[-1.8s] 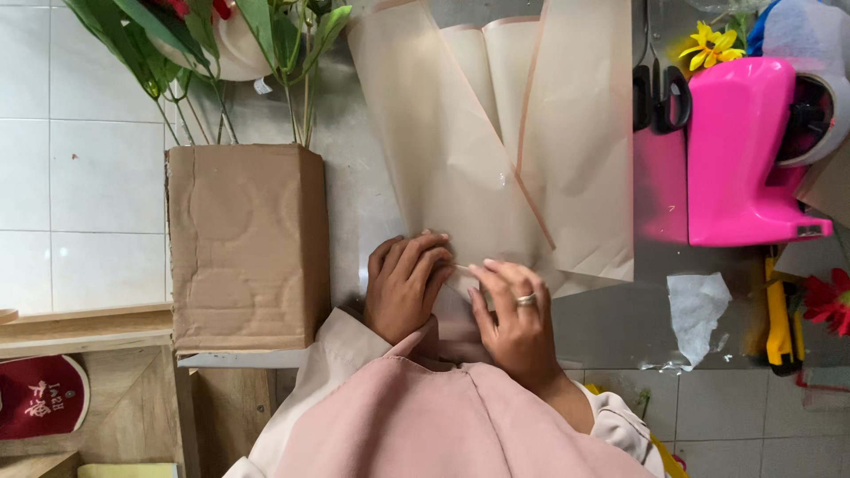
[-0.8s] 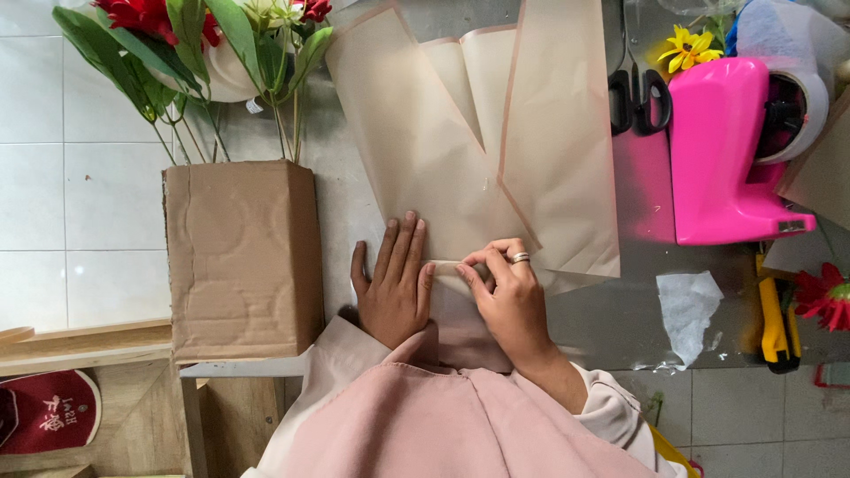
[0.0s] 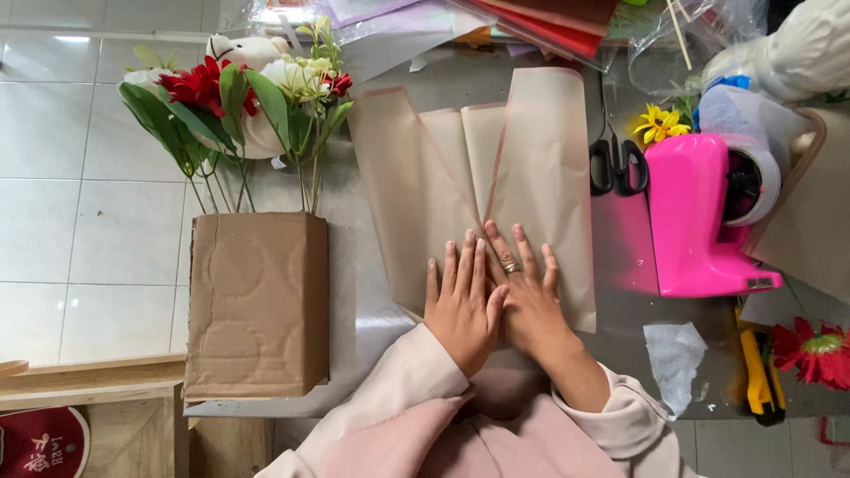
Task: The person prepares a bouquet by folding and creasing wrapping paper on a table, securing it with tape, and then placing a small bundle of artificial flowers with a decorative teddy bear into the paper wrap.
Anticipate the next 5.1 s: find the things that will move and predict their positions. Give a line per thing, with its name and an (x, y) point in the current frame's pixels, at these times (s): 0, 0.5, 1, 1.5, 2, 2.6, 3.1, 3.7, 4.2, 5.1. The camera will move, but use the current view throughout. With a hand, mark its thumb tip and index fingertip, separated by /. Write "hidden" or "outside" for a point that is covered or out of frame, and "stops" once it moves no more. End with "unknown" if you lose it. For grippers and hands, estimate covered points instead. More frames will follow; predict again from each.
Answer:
beige folded wrapping paper: (475, 212) (475, 232) (475, 230) (473, 216) (474, 215) (465, 239) (471, 245) (474, 237) (469, 256) (459, 222)
left hand: (506, 289)/(481, 245) (476, 308)/(475, 264) (472, 289)/(451, 249) (514, 282)/(490, 235) (495, 279)/(472, 236) (480, 303)/(466, 260) (483, 310)/(468, 266) (486, 309)/(487, 268) (485, 314)/(484, 274) (486, 286)/(468, 243)
right hand: (483, 293)/(475, 246) (525, 176)/(520, 139) (529, 189)/(528, 150) (482, 294)/(467, 258) (493, 211)/(482, 178) (763, 273)/(770, 271) (790, 284)/(784, 298) (609, 286)/(615, 292) (471, 268)/(471, 253) (523, 279)/(529, 244)

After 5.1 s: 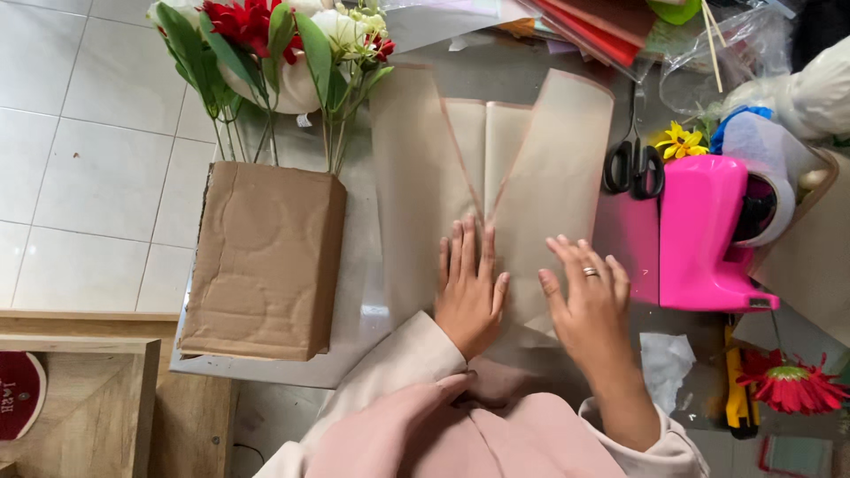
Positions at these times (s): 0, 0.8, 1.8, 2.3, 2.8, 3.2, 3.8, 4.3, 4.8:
beige folded wrapping paper: (486, 206) (495, 203) (503, 204) (505, 204) (504, 198) (516, 205) stops
left hand: (505, 273)/(493, 228) (416, 312)/(443, 300) unknown
right hand: (542, 271)/(553, 237) (428, 344)/(439, 329) (439, 329)/(450, 319) (456, 313)/(465, 315) (458, 317)/(470, 284) (452, 342)/(455, 297) (452, 346)/(458, 302) (460, 339)/(474, 294) (565, 318)/(567, 289)

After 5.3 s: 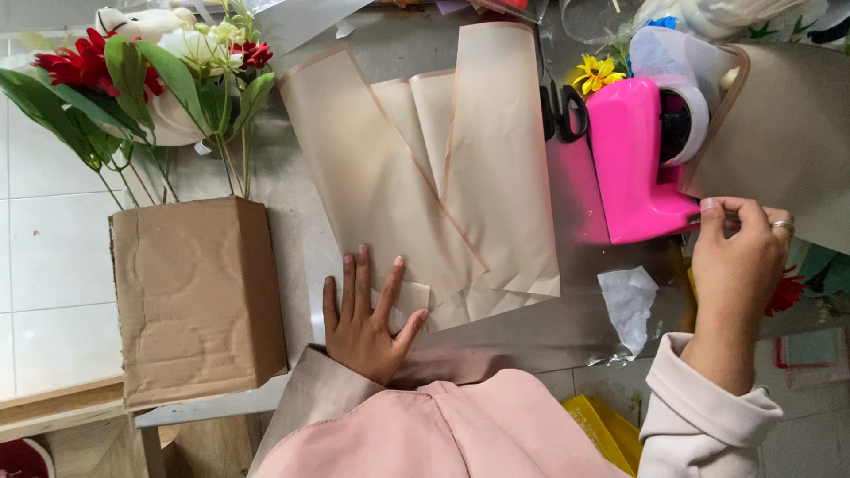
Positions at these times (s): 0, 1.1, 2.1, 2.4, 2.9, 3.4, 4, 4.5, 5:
beige folded wrapping paper: (433, 186) (429, 188) (457, 209) (456, 197) (445, 198) (450, 197) (445, 189) stops
left hand: (427, 306)/(400, 258) (430, 303)/(399, 255) (411, 315)/(400, 259) (510, 310)/(523, 273) (522, 277)/(546, 243) (521, 274)/(540, 241) (500, 288)/(501, 266) (494, 321)/(498, 296) (508, 317)/(497, 294)
right hand: (710, 206)/(711, 206) (476, 279)/(475, 258) (550, 295)/(567, 291) (531, 293)/(545, 300) (532, 307)/(544, 307) (503, 317)/(515, 300) (506, 282)/(524, 236) (504, 281)/(524, 233) (700, 229)/(697, 222)

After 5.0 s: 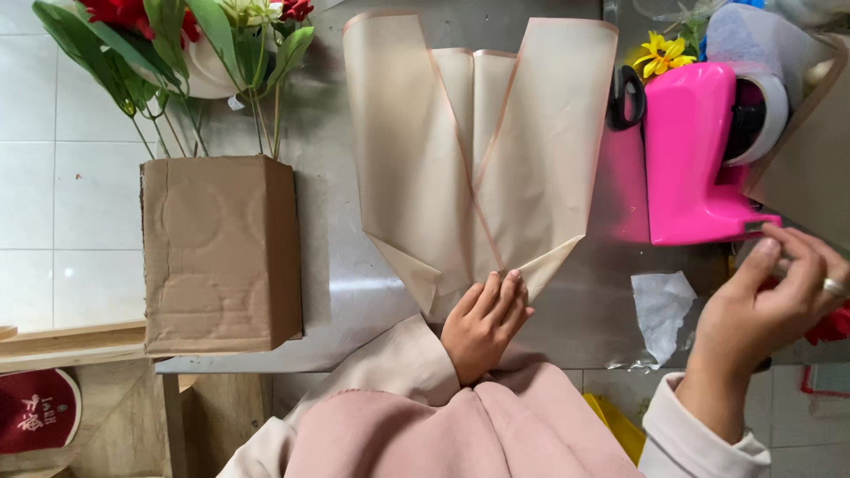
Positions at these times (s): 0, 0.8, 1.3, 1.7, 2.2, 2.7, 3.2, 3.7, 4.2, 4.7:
beige folded wrapping paper: (475, 173) (456, 180) (449, 179) (454, 180) (476, 175) (478, 174) (468, 167) (474, 186) (452, 192) (461, 179)
left hand: (531, 309)/(521, 284) (499, 297)/(490, 306) (495, 316)/(495, 300) (491, 301)/(484, 305) (488, 309)/(495, 293) (493, 272)/(455, 218) (488, 265)/(426, 207) (488, 294)/(425, 238) (492, 291)/(422, 232) (493, 297)/(427, 238)
right hand: (761, 237)/(758, 230) (776, 248)/(776, 262) (524, 283)/(521, 276) (486, 281)/(494, 274) (489, 270)/(517, 230) (501, 244)/(507, 194) (560, 145)/(564, 104) (432, 216)/(405, 176) (346, 106)/(314, 80) (378, 224)/(339, 206)

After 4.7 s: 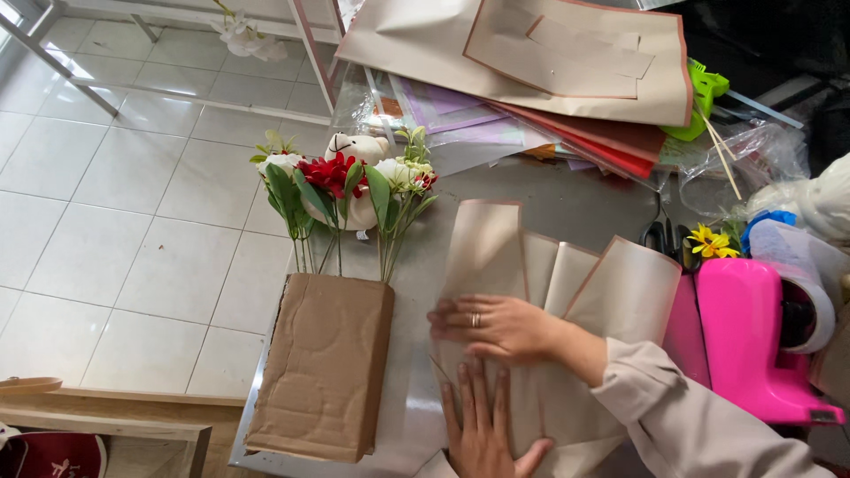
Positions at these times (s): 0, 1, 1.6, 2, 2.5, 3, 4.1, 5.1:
beige folded wrapping paper: (538, 325) (596, 351) (617, 350) (598, 370) (535, 359) (497, 365) (487, 380) (501, 344)
flower and teddy bear bundle with cardboard base: (335, 285) (335, 285) (335, 285) (335, 285) (335, 285) (335, 285) (285, 286) (520, 445)
left hand: (554, 442)/(500, 372) (563, 439)/(515, 370) (562, 434)/(520, 368) (555, 437)/(517, 375) (509, 423)/(486, 381) (496, 426)/(491, 402) outside (455, 414)/(443, 390)
right hand: (465, 354)/(432, 332) (514, 324)/(489, 295) (605, 354)/(592, 314) (580, 299)/(583, 276) (413, 294)/(421, 255) (410, 249)/(437, 214) (284, 398)/(302, 307) outside

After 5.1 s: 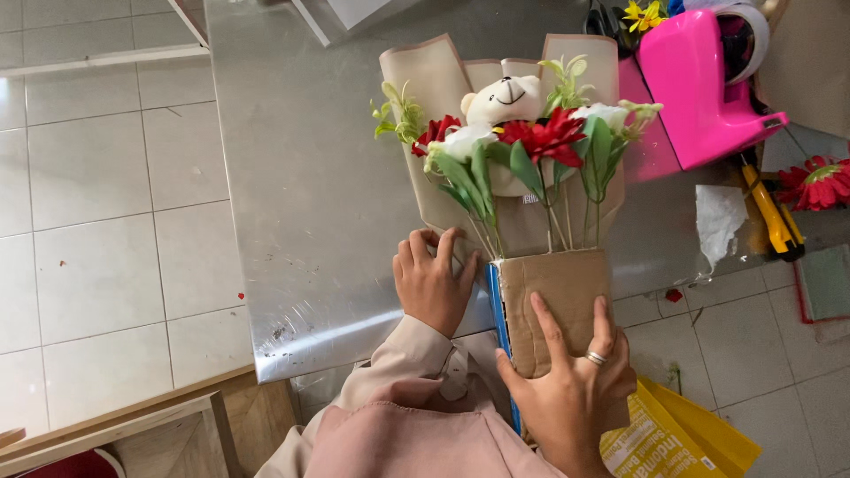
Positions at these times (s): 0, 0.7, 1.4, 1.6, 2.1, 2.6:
beige folded wrapping paper: (505, 153) (523, 157) (534, 156) (534, 152) (538, 151) (547, 153)
left hand: (475, 250)/(457, 233) (483, 263)/(456, 268) (487, 274)/(482, 279) (488, 272)/(469, 262) (485, 271)/(487, 278) (538, 284)/(491, 280)
right hand: (506, 352)/(537, 300) (506, 337)/(550, 300) (512, 340)/(550, 300) (513, 340)/(550, 300) (511, 339)/(551, 298) (628, 277)/(629, 274)

